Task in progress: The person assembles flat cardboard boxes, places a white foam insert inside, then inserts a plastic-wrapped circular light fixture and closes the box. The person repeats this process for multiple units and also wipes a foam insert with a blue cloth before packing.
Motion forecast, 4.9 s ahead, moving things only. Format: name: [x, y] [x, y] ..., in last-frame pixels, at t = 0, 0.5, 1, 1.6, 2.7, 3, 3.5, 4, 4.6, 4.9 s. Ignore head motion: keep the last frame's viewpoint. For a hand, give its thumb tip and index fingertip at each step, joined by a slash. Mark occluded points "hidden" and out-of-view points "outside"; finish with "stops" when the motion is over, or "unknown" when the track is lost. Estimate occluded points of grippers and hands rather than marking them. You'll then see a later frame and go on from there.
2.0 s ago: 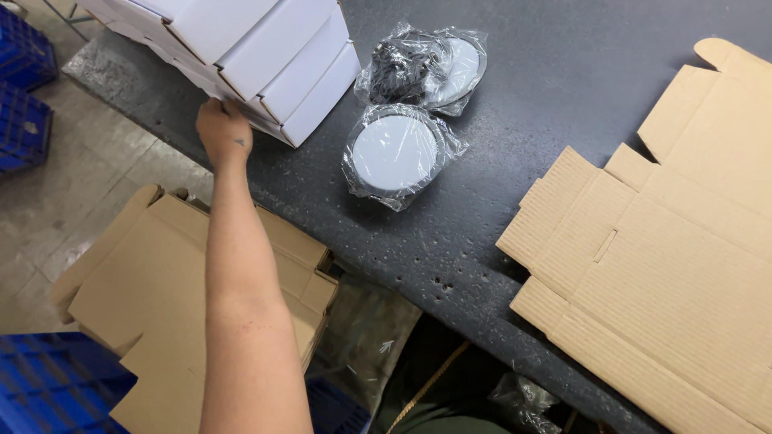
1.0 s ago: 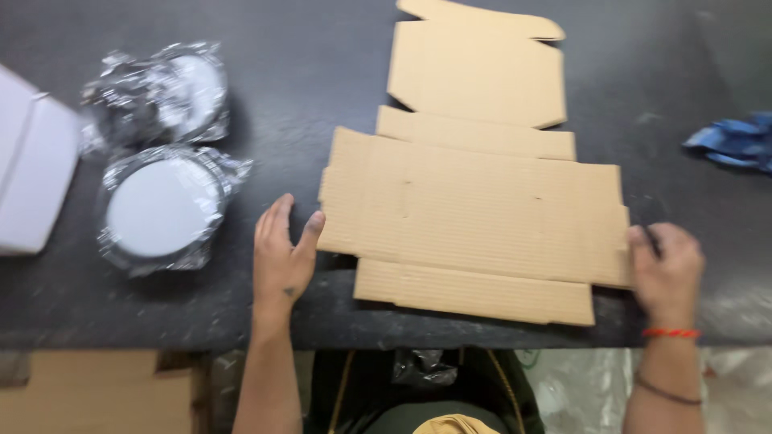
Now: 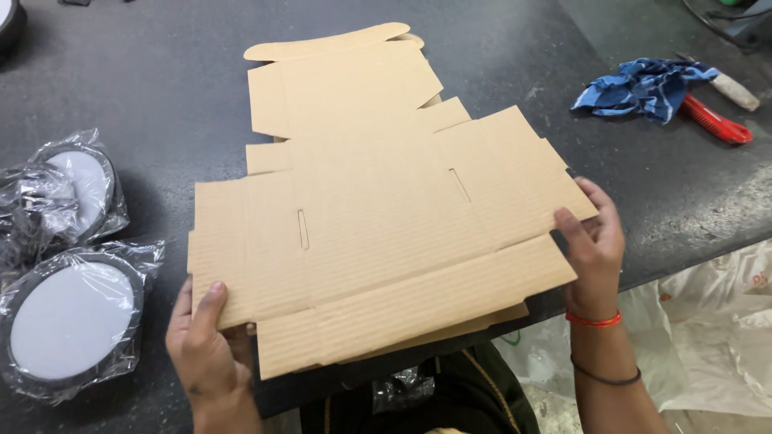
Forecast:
white and brown cardboard box: [368, 199] [378, 182] [379, 193] [390, 192] [400, 173] [391, 185] [379, 191] [369, 190] [354, 190] [360, 194]
left hand: [221, 285]/[218, 263] [381, 263]/[376, 208] [323, 248]/[313, 222] [317, 279]/[301, 246] [345, 265]/[339, 224] [317, 197]/[301, 188] [456, 302]/[422, 271] [470, 281]/[428, 271] [474, 254]/[444, 235] [481, 245]/[442, 225]
right hand: [553, 220]/[562, 190] [434, 253]/[424, 207] [410, 309]/[404, 271] [273, 149]/[286, 156] [366, 196]/[369, 188] [419, 187]/[423, 181] [443, 175]/[456, 150] [435, 187]/[445, 158] [431, 137]/[414, 131] [426, 187]/[440, 159]

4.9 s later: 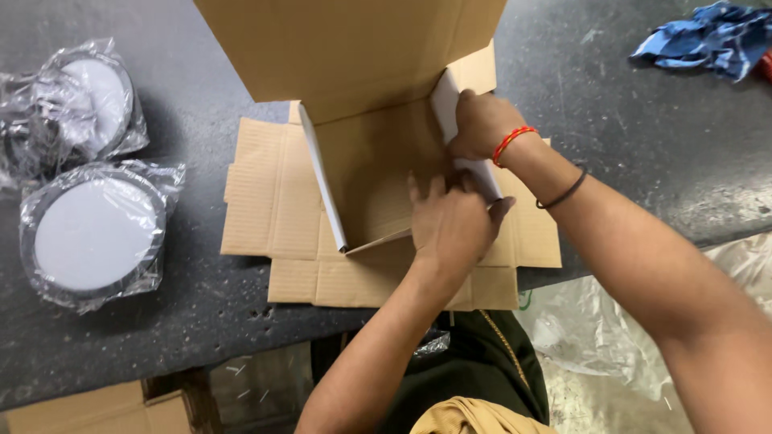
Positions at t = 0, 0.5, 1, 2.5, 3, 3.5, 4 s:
white and brown cardboard box: [386, 139] [409, 121] [409, 111] [419, 190] [415, 65] [415, 70] [413, 78]
plastic-wrapped round light fixture: [95, 235] [104, 228] [325, 152] hidden hidden hidden hidden
left hand: [510, 202]/[470, 179] [191, 246]/[135, 207] [283, 139]/[257, 124] [362, 280]/[329, 243] [269, 45]/[263, 78] [289, 50]/[284, 85] [364, 114]/[330, 6]
right hand: [453, 140]/[471, 111] [506, 117]/[497, 122] [506, 113]/[499, 113] [525, 274]/[523, 217] [552, 12]/[563, 12] [536, 20]/[572, 55] [472, 81]/outside

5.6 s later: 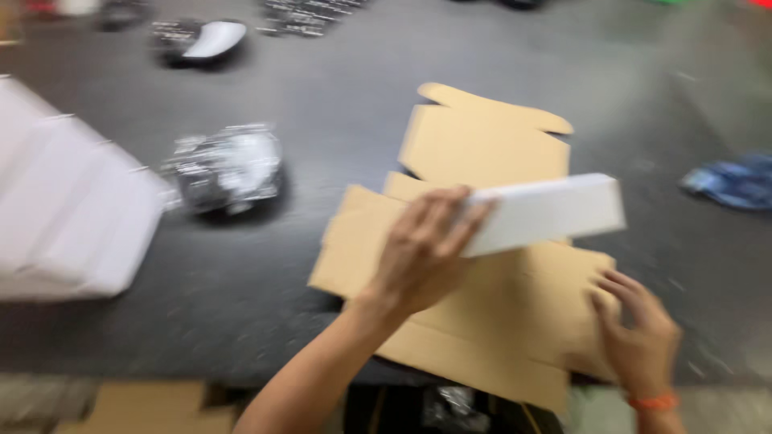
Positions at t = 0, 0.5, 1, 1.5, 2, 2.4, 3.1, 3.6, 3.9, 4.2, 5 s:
white and brown cardboard box: [531, 217] outside outside hidden hidden hidden hidden hidden hidden hidden hidden
white and brown cardboard box: [470, 265] [470, 265] [470, 265] [470, 265] [470, 265] [470, 265] [445, 261] [455, 251] [472, 248] [467, 265] [452, 250]
blue checked cloth: [733, 183] [733, 183] [733, 183] [733, 183] [733, 183] [733, 183] [733, 183] [733, 183] [733, 183] [733, 183] [612, 175]
left hand: [460, 244]/[490, 195] outside outside [521, 334]/[509, 258] [239, 304]/[321, 250] [218, 297]/[239, 281] [348, 261]/[327, 244] [324, 255]/[319, 232] [319, 353]/[310, 316] [318, 364]/[318, 327] [464, 276]/[463, 255]
right hand: [598, 299]/[605, 286] [580, 245]/[588, 246] [615, 249]/[615, 249] [640, 339]/[534, 292] [684, 285]/[579, 245] [700, 323]/[609, 279] [536, 294]/[539, 273] unknown

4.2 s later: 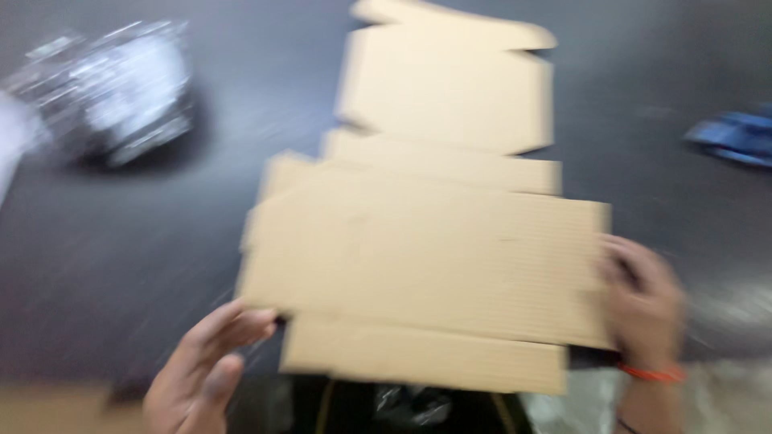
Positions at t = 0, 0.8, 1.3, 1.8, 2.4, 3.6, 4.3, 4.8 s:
white and brown cardboard box: [434, 229] [419, 209] [419, 209] [419, 209] [425, 199] [448, 237] [443, 242] [439, 244]
blue checked cloth: [736, 136] [595, 123] [451, 198] [435, 182] [515, 129] [554, 208] [416, 305] [344, 368]
left hand: [252, 351]/[254, 302] [431, 238]/[431, 211] [390, 167]/[465, 159] [396, 157]/[455, 140] [363, 99]/[344, 86] [383, 150]/[376, 167] [389, 182]/[388, 175] [379, 155]/[381, 173]
right hand: [608, 261]/[610, 244] [611, 135]/[607, 147] [430, 181]/[442, 140] [441, 194]/[429, 152] [557, 83]/[553, 80] [527, 184]/[541, 192] [412, 294]/[427, 225] [366, 379]/[338, 345]

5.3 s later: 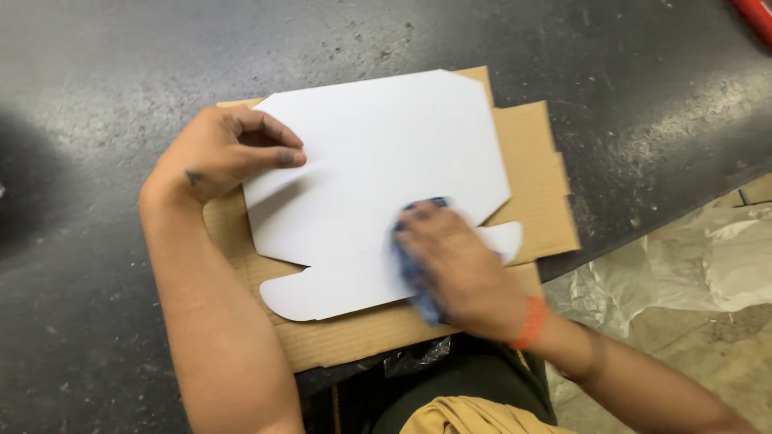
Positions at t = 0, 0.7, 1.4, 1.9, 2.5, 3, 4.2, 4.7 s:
white and brown cardboard box: [380, 199] [368, 186] [377, 188] [374, 179] [396, 168] [406, 164] [387, 183] [392, 181]
blue checked cloth: [420, 265] [433, 161] [387, 125] [471, 222] [402, 231] [351, 318] [329, 54] [283, 183]
left hand: [302, 160]/[295, 148] [317, 177]/[281, 164] [313, 172]/[279, 156] [312, 174]/[279, 158] [332, 161]/[301, 140] [344, 158]/[318, 136] [167, 62]/[240, 46] [162, 57]/[253, 47]
right hand: [434, 270]/[414, 233] [447, 184]/[449, 131] [418, 135]/[411, 121] [491, 224]/[476, 206] [402, 253]/[387, 232] [378, 358]/[369, 369] [343, 80]/[336, 38] [313, 224]/[302, 168]

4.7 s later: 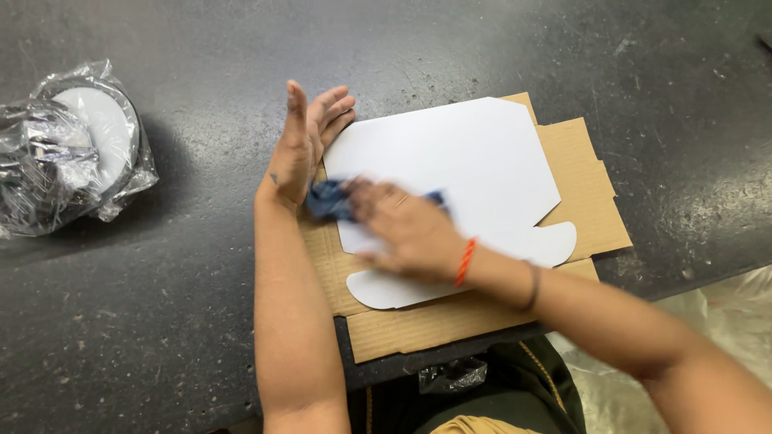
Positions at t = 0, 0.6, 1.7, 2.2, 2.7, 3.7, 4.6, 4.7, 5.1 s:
white and brown cardboard box: [444, 211] [434, 209] [417, 151] [424, 181] [425, 177] [422, 143] [437, 189] [445, 182] [456, 155]
blue checked cloth: [350, 201] [530, 98] [768, 95] stops
left hand: [288, 93]/[341, 91] [286, 92]/[333, 93] [308, 27]/[265, 15] [265, 123]/[222, 105] [317, 283]/[277, 257] [385, 217]/[361, 179] [366, 279]/[350, 243] [366, 271]/[353, 237] [378, 262]/[381, 215]
right hand: [368, 241]/[365, 192] [554, 103]/[546, 84] [472, 50]/[497, 28] [539, 84]/[542, 70] [601, 195]/[577, 184] [462, 272]/[459, 243] [369, 115]/[380, 127] [367, 122]/[378, 137] [372, 182]/[372, 177]

